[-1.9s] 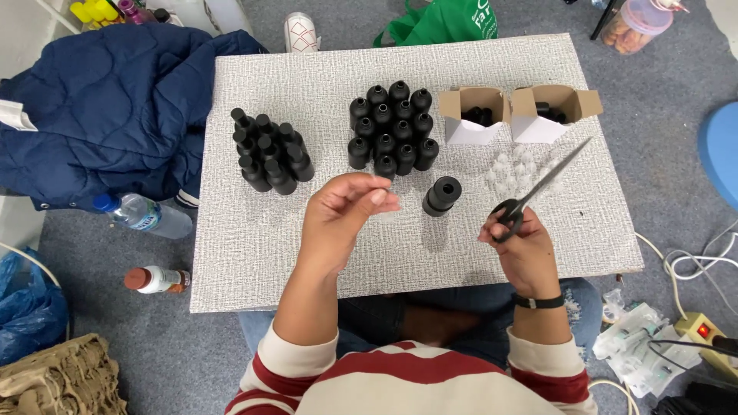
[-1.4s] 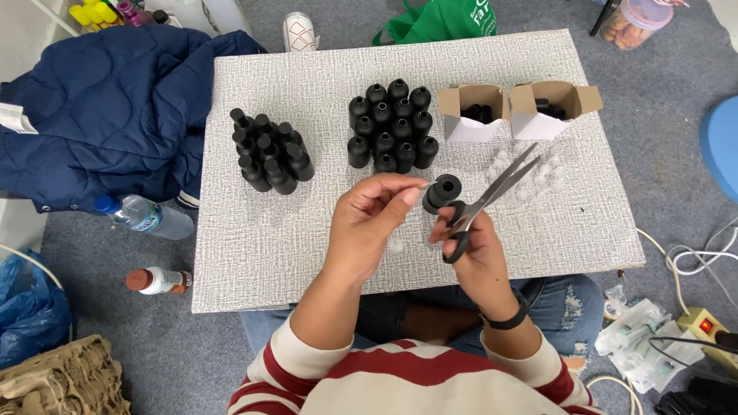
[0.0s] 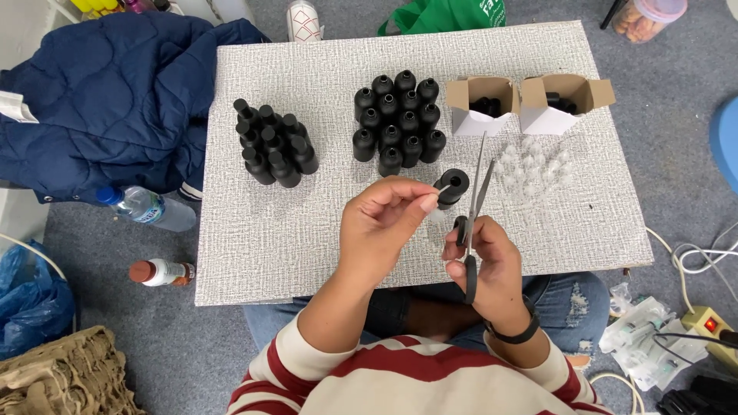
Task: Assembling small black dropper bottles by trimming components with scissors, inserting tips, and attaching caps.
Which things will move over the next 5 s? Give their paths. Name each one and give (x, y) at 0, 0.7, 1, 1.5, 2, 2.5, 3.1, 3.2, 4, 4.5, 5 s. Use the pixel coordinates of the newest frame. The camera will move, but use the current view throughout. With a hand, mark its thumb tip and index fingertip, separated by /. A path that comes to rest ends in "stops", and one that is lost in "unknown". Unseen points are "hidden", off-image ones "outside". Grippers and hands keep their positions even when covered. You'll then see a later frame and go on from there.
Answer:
black-handled scissors: (472, 221) (512, 179) (496, 168) (497, 150) (444, 217) (440, 220) (446, 222) (447, 220) (456, 222) (497, 228) (502, 221)
clear pump tip with tube: (439, 195) (441, 198) (435, 203) (433, 211) (436, 195) (437, 201) (400, 226) (400, 226) (406, 224) (462, 219) (420, 235)
left hand: (434, 203)/(434, 188) (434, 203)/(434, 196) (429, 210)/(428, 200) (426, 217)/(428, 202) (430, 208)/(427, 193) (433, 210)/(433, 199) (437, 214)/(440, 201) (438, 213)/(441, 202) (445, 210)/(447, 204) (481, 218)/(482, 210) (489, 213)/(489, 205)
right hand: (443, 265)/(452, 240) (446, 197)/(460, 190) (435, 193)/(450, 182) (467, 188)/(450, 165) (422, 258)/(440, 220) (424, 257)/(448, 241) (427, 255)/(448, 245) (427, 255)/(448, 244) (434, 254)/(454, 251) (471, 253)/(487, 264) (478, 240)/(494, 258)

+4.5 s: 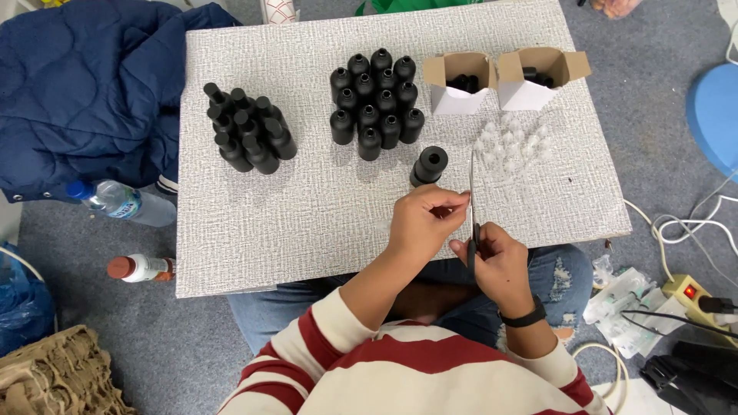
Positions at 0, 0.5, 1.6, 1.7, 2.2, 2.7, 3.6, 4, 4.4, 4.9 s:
black-handled scissors: (473, 214) (477, 210) (475, 208) (475, 208) (475, 210) (485, 195) (461, 182) stops
clear pump tip with tube: (444, 207) (404, 225) (403, 223) (404, 223) (405, 223) (459, 193) (417, 220) (433, 224) (455, 215) (456, 217)
left hand: (462, 206)/(463, 197) (471, 201)/(471, 193) (471, 198)/(471, 188) (471, 197)/(470, 188) (467, 197)/(470, 187) (458, 196)/(462, 183) (397, 197)/(404, 180) (375, 180)/(380, 166) (346, 165)/(349, 163) (335, 160)/(333, 160)
right hand: (454, 241)/(470, 252) (462, 228)/(478, 246) (461, 222)/(481, 247) (462, 222)/(482, 247) (462, 225)/(479, 249) (472, 218)/(482, 233) (452, 196)/(443, 180) (436, 239)/(423, 221) (468, 222)/(447, 196) (451, 225)/(464, 208)

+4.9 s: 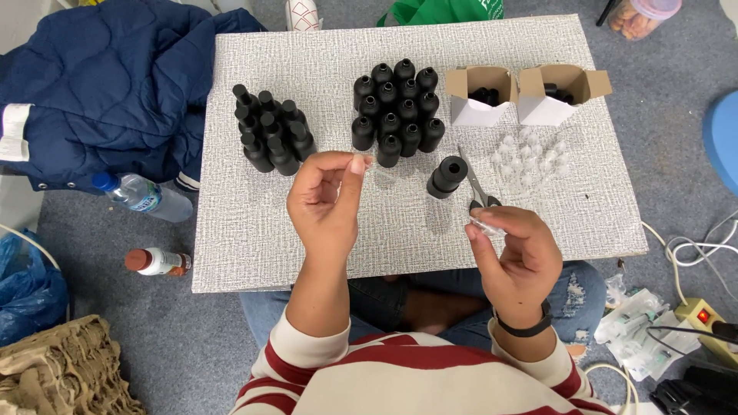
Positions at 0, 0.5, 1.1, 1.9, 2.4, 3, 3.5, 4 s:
clear pump tip with tube: (475, 221) (460, 217) (465, 215) (403, 238) (410, 213) (410, 216) (492, 183) (507, 204)
small black bottle: (389, 151) (389, 151) (389, 151) (389, 151) (389, 151) (384, 151) (353, 180) (360, 198)
left hand: (360, 160)/(358, 160) (347, 161)/(347, 161) (442, 214)/(435, 179) (408, 234)/(406, 229) (394, 171)/(368, 143) (396, 166)/(375, 154) (354, 199)/(348, 170) (362, 225)/(356, 182)
right hand: (470, 229)/(484, 212) (467, 234)/(472, 231) (461, 223)/(481, 222) (406, 245)/(395, 247) (399, 212)/(410, 213) (398, 221)/(408, 213) (506, 195)/(512, 182) (525, 218)/(536, 212)

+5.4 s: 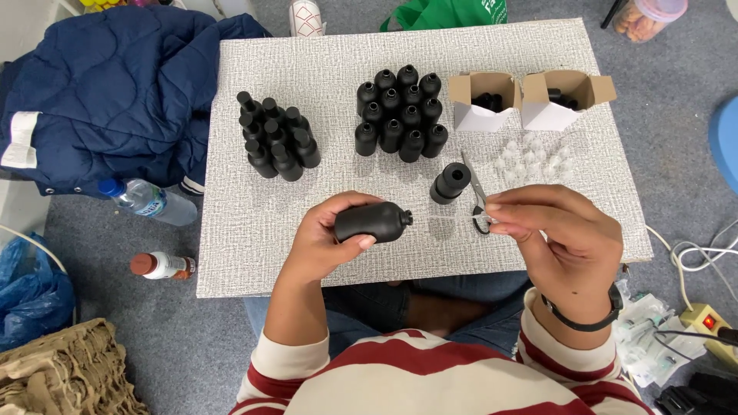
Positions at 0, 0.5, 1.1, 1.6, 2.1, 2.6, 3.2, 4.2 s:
clear pump tip with tube: (480, 217) (469, 219) (464, 219) (456, 221) (453, 210) (436, 216) (431, 218) (416, 218)
left hand: (372, 243)/(377, 208) (375, 246)/(380, 211) (376, 249)/(382, 212) (373, 248)/(378, 213) (371, 249)/(378, 214) (376, 245)/(383, 213) (378, 246)/(385, 217) (368, 224)/(383, 211)
right hand: (499, 223)/(497, 212) (489, 229)/(480, 214) (483, 223)/(473, 210) (469, 226)/(465, 213) (466, 210)/(464, 201) (439, 217)/(439, 212) (436, 221)/(433, 210) (429, 213)/(417, 212)

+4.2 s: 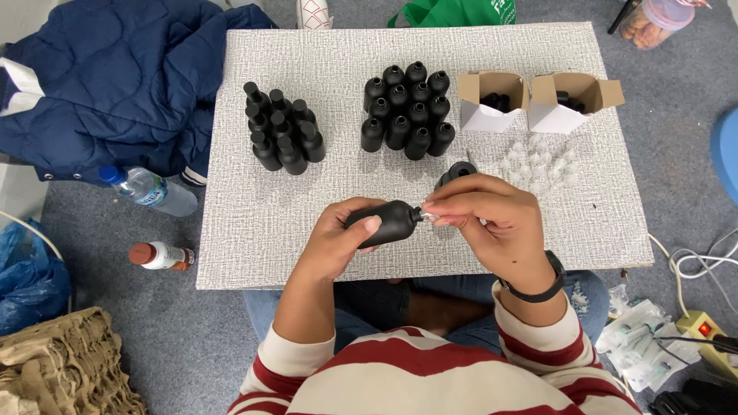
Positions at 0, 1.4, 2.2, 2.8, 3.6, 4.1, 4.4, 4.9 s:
clear pump tip with tube: (427, 216) (405, 226) (402, 197) stops
small black bottle: (383, 222) (395, 234) (399, 204) stops
glossy black cap: hidden hidden hidden hidden (487, 91) (499, 90) (506, 83) (518, 76)
left hand: (376, 221)/(391, 208) (402, 256)/(403, 218) (411, 216)/(408, 188) stops
right hand: (440, 211)/(428, 210) (407, 223)/(403, 227) (489, 126)/(477, 120) (484, 92)/(487, 97) (499, 92)/(486, 85) (510, 87)/(499, 84) (513, 80)/(507, 73) (519, 76)/(518, 68)

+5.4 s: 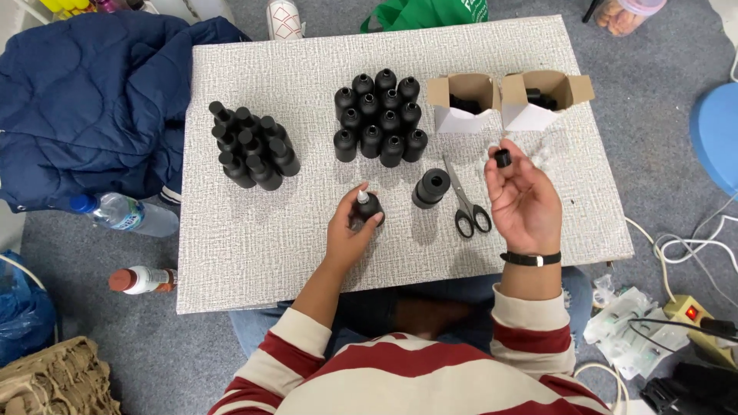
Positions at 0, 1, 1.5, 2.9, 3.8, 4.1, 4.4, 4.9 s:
clear pump tip with tube: (363, 197) (362, 199) (358, 196) (402, 232) (400, 226) (401, 235) stops
small black bottle: (368, 209) (365, 210) (368, 212) (360, 240) (355, 240) (356, 248) stops
glossy black cap: (503, 158) hidden hidden (421, 226) (447, 208) (448, 217) (445, 222) (425, 227)
left hand: (381, 216)/(367, 185) (380, 218)/(366, 189) (378, 217)/(358, 196) (377, 250)/(377, 219) (367, 243)/(374, 218) (363, 251)/(372, 224) (357, 253)/(368, 227) (365, 256)/(371, 223)
right hand: (526, 164)/(507, 142) (398, 240)/(401, 232) (425, 189)/(423, 192) (403, 234)/(400, 218) (463, 212)/(443, 184) (465, 219)/(443, 198) (460, 227)/(445, 201) (433, 236)/(432, 214)

